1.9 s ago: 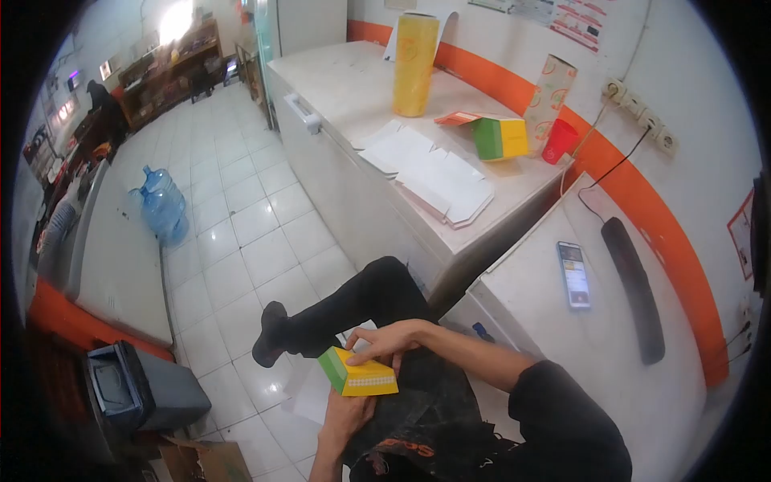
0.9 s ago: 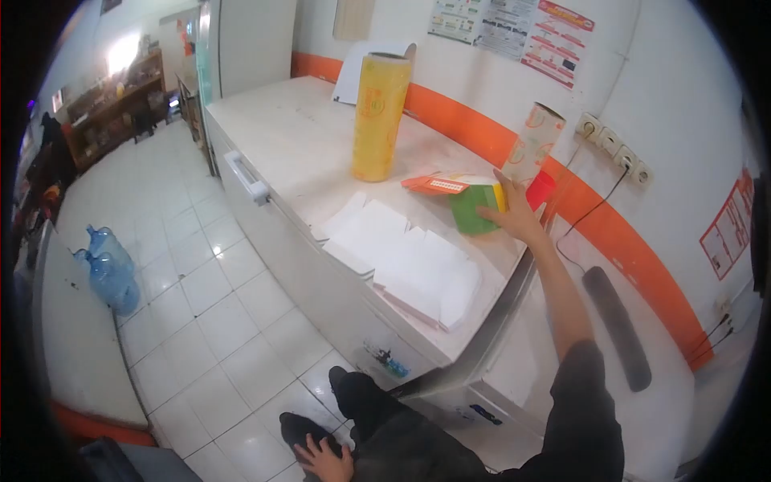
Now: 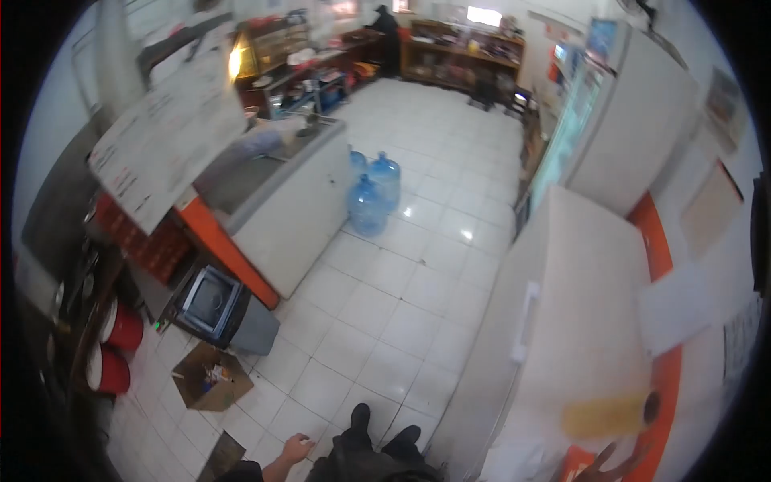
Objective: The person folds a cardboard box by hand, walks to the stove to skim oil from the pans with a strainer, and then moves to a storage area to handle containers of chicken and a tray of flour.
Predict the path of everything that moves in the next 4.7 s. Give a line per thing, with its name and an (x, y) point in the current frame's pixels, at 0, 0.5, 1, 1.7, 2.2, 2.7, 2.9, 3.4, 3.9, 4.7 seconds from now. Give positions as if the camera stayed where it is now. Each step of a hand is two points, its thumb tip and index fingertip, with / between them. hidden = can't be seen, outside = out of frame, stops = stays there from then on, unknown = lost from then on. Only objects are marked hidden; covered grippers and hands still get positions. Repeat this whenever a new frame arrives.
left hand: (315, 443)/(308, 438) (303, 465)/(299, 465) (280, 387)/(276, 387) (324, 276)/(320, 280) (359, 194)/(353, 201) (399, 135)/(394, 140) (401, 132)/(397, 138) (391, 119)/(389, 124) (374, 102)/(371, 106) (346, 95)/(345, 98)
right hand: (612, 442)/(646, 442) (581, 355)/(621, 343) (464, 236)/(488, 207) (455, 127)/(459, 121) (441, 200)/(441, 204) (459, 145)/(458, 150) (465, 131)/(464, 134) (440, 102)/(439, 105) (417, 99)/(417, 101) (370, 80)/(371, 82)

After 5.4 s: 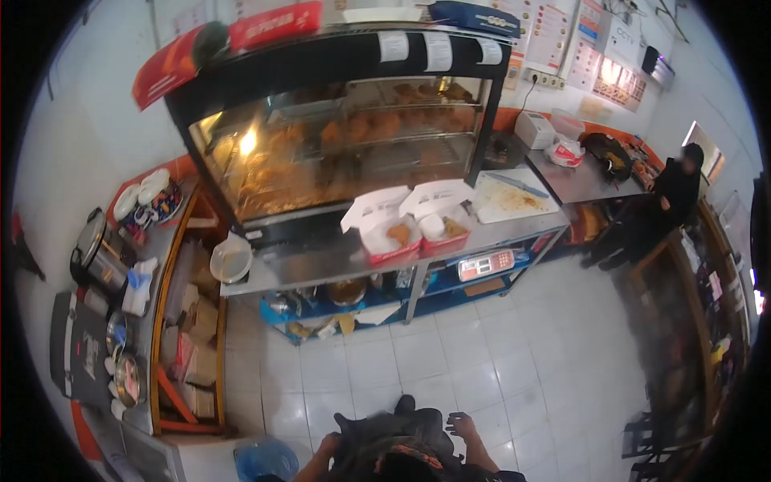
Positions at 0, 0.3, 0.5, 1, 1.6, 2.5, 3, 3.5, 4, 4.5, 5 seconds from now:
left hand: (342, 435)/(340, 434) (338, 406)/(336, 407) (335, 398)/(332, 399) (329, 398)/(329, 399) (325, 398)/(322, 397) (327, 405)/(325, 401) (329, 404)/(330, 402) (328, 401)/(324, 399) (330, 401)/(328, 400) (337, 404)/(334, 403) (345, 440)/(343, 439)
right hand: (449, 419)/(450, 415) (463, 384)/(464, 380) (457, 382)/(457, 381) (433, 395)/(434, 393) (424, 392)/(426, 391) (425, 393)/(426, 393) (426, 395)/(428, 395) (429, 396)/(430, 395) (431, 395)/(432, 392) (436, 390)/(435, 389) (444, 377)/(445, 376)

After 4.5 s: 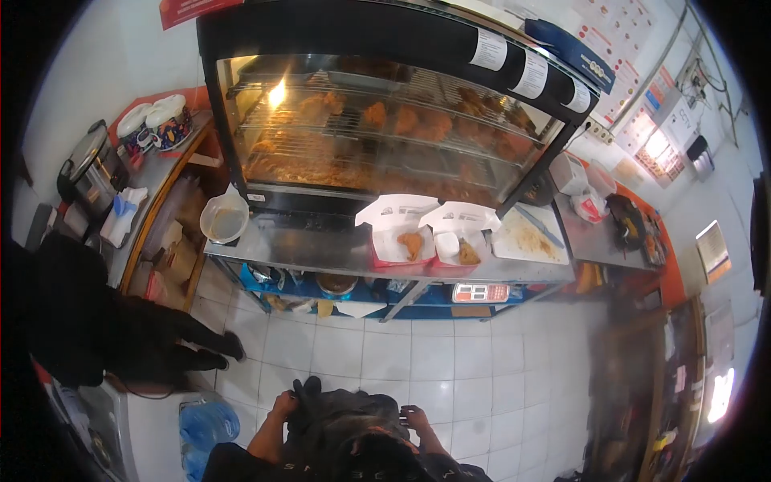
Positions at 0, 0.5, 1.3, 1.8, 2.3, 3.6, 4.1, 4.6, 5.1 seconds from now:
left hand: (299, 400)/(296, 396) (299, 435)/(296, 433) outside outside outside unknown
right hand: (402, 410)/(400, 408) (412, 398)/(412, 396) unknown

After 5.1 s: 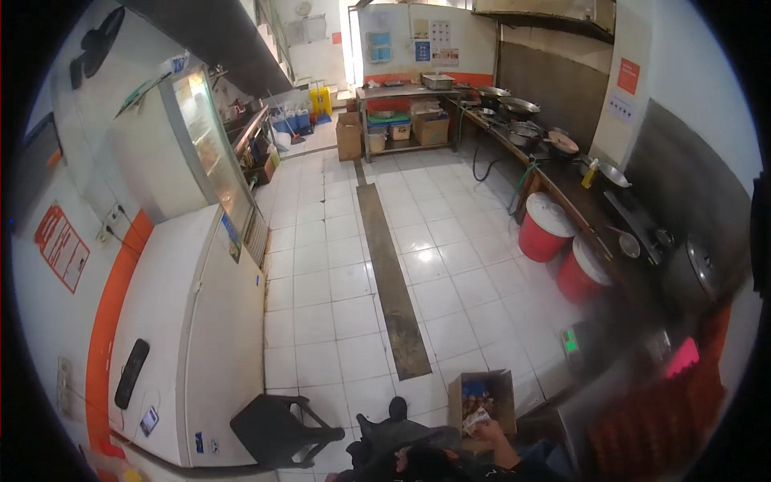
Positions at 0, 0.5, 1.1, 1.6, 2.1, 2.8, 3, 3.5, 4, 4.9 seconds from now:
left hand: (352, 476)/(349, 473) (372, 284)/(370, 287) (388, 233)/(387, 235) (409, 150)/(407, 153) (419, 145)/(417, 148) (424, 107)/(424, 109) (431, 110)/(431, 111) (442, 106)/(442, 107) (446, 102)/(447, 104) (463, 102)/(462, 104)
right hand: (473, 425)/(474, 426) (466, 347)/(464, 350) (467, 200)/(468, 204) (462, 170)/(462, 175) (468, 118)/(465, 120) (486, 110)/(483, 111) (490, 119)/(487, 118) (489, 118)/(489, 120) (488, 121)/(488, 122) (480, 114)/(483, 116)

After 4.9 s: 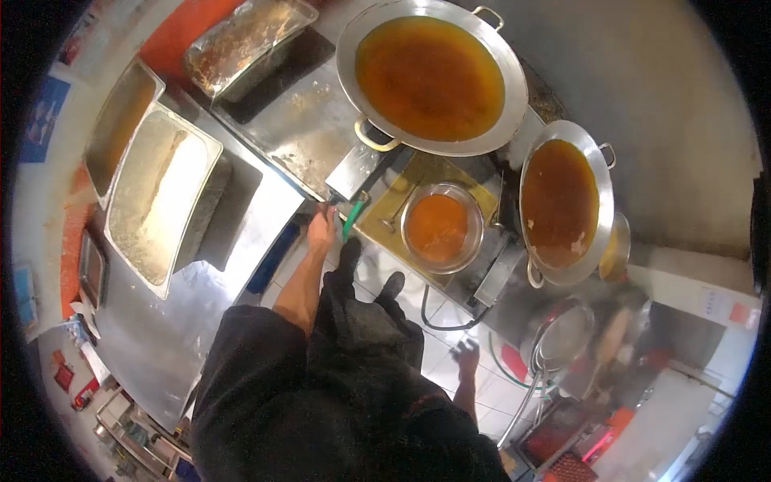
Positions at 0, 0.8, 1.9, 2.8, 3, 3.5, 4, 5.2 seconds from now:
left hand: (331, 210)/(326, 211) (328, 194)/(338, 200) (338, 200)/(343, 207) (330, 195)/(339, 205) (333, 197)/(342, 207) (337, 197)/(340, 204) (330, 197)/(341, 205) (325, 270)/(327, 273)
right hand: (459, 343)/(467, 339) (462, 344)/(464, 340) (389, 373)/(389, 370) (412, 372)/(408, 368) (408, 372)/(404, 368) (403, 376)/(399, 373) (409, 380)/(405, 377) (540, 401)/(555, 400)

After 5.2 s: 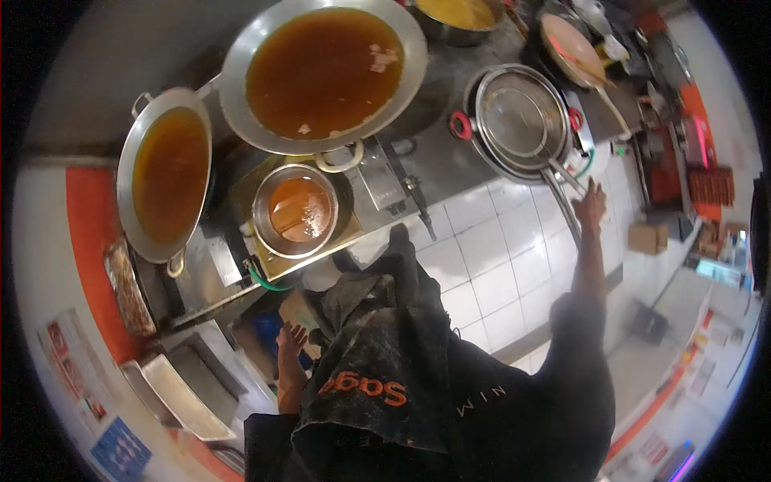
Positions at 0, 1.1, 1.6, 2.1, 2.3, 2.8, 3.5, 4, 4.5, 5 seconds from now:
metal mesh strainer with flat handle: (520, 118) (429, 14) (375, 17) (324, 72) (315, 79) (288, 89) (281, 93) (280, 95) (268, 125) (282, 211)
left hand: (285, 325)/(292, 322) (284, 302)/(288, 299) (292, 324)/(299, 322) (291, 323)/(295, 319) (289, 322)/(294, 319) (292, 322)/(297, 319) (290, 316)/(295, 312) (293, 315)/(298, 310) (293, 317)/(298, 311) (296, 321)/(301, 315)
right hand: (576, 199)/(591, 180) (482, 151)/(489, 117) (432, 96)/(424, 56) (376, 145)/(377, 117) (369, 152)/(367, 125) (347, 168)/(343, 134) (345, 186)/(345, 146) (339, 191)/(336, 150) (369, 234)/(358, 192) (395, 268)/(376, 249)

